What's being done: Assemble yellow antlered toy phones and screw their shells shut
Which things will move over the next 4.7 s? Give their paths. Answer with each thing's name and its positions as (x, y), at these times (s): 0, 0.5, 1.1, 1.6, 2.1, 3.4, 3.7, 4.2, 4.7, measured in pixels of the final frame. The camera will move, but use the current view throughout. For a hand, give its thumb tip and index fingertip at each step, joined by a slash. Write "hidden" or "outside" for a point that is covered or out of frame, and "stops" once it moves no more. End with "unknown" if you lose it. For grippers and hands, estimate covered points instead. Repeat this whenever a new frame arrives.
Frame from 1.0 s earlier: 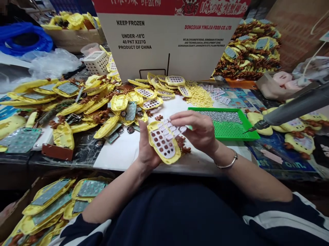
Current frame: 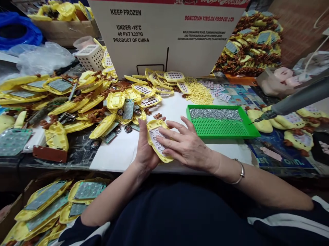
yellow toy phone front shell: (159, 141) (156, 130) (155, 129) (155, 132) (152, 134) (150, 143) (155, 152) (153, 150) (159, 152)
white rubber keypad: (158, 141) (155, 130) (154, 129) (155, 132) (151, 133) (150, 141) (154, 150) (152, 148) (156, 149)
yellow antlered back shell with circuit board: (168, 152) (168, 152) (168, 152) (168, 152) (168, 152) (168, 152) (175, 148) (182, 141) (165, 146)
left hand: (139, 117)/(163, 119) (138, 110)/(160, 113) (137, 109)/(159, 113) (135, 114)/(155, 115) (128, 116)/(154, 116) (136, 118)/(156, 124) (144, 126)/(162, 132) (132, 129)/(157, 131) (138, 132)/(164, 128)
right hand: (161, 152)/(154, 139) (191, 94)/(189, 96) (190, 94)/(188, 94) (167, 139)/(167, 143) (164, 150)/(158, 146) (181, 165)/(176, 155) (181, 148)/(176, 148) (185, 139)/(175, 134) (161, 155)/(160, 132)

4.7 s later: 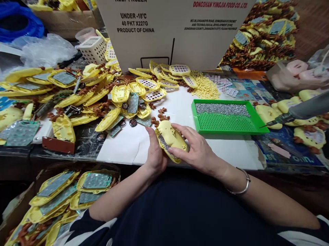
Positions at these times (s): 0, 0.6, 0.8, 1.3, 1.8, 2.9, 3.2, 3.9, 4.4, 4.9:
yellow toy phone front shell: (166, 146) (165, 145) (165, 144) (164, 143) (164, 143) (187, 143) (187, 144) (185, 142) (186, 142) (185, 139)
yellow antlered back shell with circuit board: (172, 139) (171, 140) (171, 139) (169, 139) (167, 139) (187, 145) (187, 147) (184, 146) (185, 145) (185, 140)
left hand: (145, 125)/(171, 122) (148, 134)/(170, 125) (151, 137)/(168, 123) (149, 140)/(168, 123) (167, 136)/(169, 120) (184, 142)/(187, 137) (184, 144)/(186, 139) (181, 145)/(178, 139) (182, 145)/(175, 140) (186, 140)/(186, 135)
right hand: (168, 148)/(167, 125) (169, 154)/(167, 128) (169, 154)/(167, 128) (170, 154)/(166, 128) (169, 155)/(166, 134) (188, 138)/(191, 129) (188, 138)/(186, 137) (189, 138)/(183, 139) (192, 138)/(183, 137) (193, 128)/(183, 127)

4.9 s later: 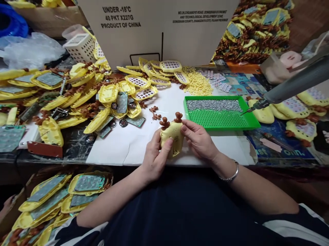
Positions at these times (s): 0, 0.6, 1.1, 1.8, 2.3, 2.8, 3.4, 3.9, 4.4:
yellow toy phone front shell: (172, 137) (173, 135) (172, 163) (190, 173) (184, 166) (184, 177) (181, 174) (181, 171) (180, 160)
yellow antlered back shell with circuit board: (172, 139) (176, 135) (175, 166) (192, 178) (186, 171) (185, 182) (182, 179) (182, 175) (181, 164)
left hand: (172, 138)/(173, 133) (173, 142)/(176, 128) (180, 160)/(177, 162) (192, 181)/(195, 175) (191, 176)/(193, 171) (187, 186)/(189, 178) (185, 185)/(188, 176) (184, 177)/(185, 174) (174, 165)/(178, 151)
right hand: (178, 127)/(171, 125) (166, 139)/(176, 123) (174, 155)/(177, 141) (192, 176)/(191, 174) (194, 172)/(191, 167) (188, 180)/(184, 176) (187, 181)/(184, 174) (185, 171)/(183, 167) (185, 162)/(181, 155)

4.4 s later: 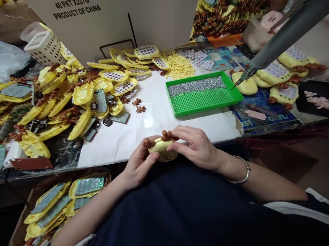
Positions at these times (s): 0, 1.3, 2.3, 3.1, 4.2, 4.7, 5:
yellow toy phone front shell: (163, 146) (157, 135) (143, 150) (143, 150) (177, 165) (169, 151) (165, 151)
yellow antlered back shell with circuit board: (164, 150) (158, 133) (147, 149) (146, 150) (178, 167) (170, 154) (165, 155)
left hand: (157, 151)/(162, 138) (156, 128)/(161, 121) (132, 148)/(152, 114) (143, 144)/(157, 123) (176, 171)/(177, 177) (166, 160)/(172, 150) (166, 161)/(167, 149)
right hand: (164, 146)/(164, 141) (157, 128)/(157, 114) (157, 176)/(128, 142) (149, 173)/(133, 143) (176, 167)/(177, 165) (175, 157)/(173, 146) (168, 156)/(171, 149)

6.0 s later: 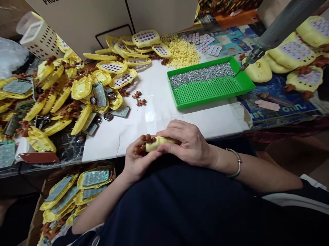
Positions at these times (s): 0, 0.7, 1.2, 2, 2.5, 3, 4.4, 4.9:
yellow toy phone front shell: (162, 141) (157, 133) (155, 118) (165, 133) (167, 118) (148, 127) hidden hidden
yellow antlered back shell with circuit board: (162, 144) (157, 137) (155, 120) (165, 136) (168, 120) (150, 125) (161, 121) (164, 122)
grey electric screwdriver: (285, 24) (285, 24) (285, 24) (285, 24) (285, 24) (285, 24) outside outside
left hand: (163, 151)/(155, 146) (148, 143)/(143, 133) (166, 131)/(163, 125) (159, 141)/(163, 131) (144, 121)/(155, 119) (152, 122)/(154, 117) (162, 110)/(162, 109) (167, 109)/(163, 106)
right hand: (157, 149)/(158, 141) (166, 139)/(163, 127) (172, 122)/(165, 117) (166, 136)/(166, 128) (178, 120)/(173, 112) unknown

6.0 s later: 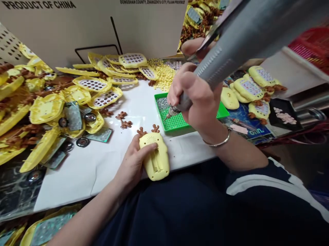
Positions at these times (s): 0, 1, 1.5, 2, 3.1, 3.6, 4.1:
yellow antlered back shell with circuit board: (155, 156) (156, 154) (156, 156) (154, 157) (144, 141) (142, 140) (142, 140)
grey electric screwdriver: (242, 41) hidden hidden hidden (219, 49) hidden (215, 105)
left hand: (161, 141)/(152, 134) (160, 144)/(156, 135) (158, 145)/(155, 138) (158, 147)/(157, 140) (151, 140)/(145, 128) (147, 140)/(143, 128) (147, 140)/(143, 127)
right hand: (173, 81)/(182, 56) (160, 86)/(168, 67) unknown

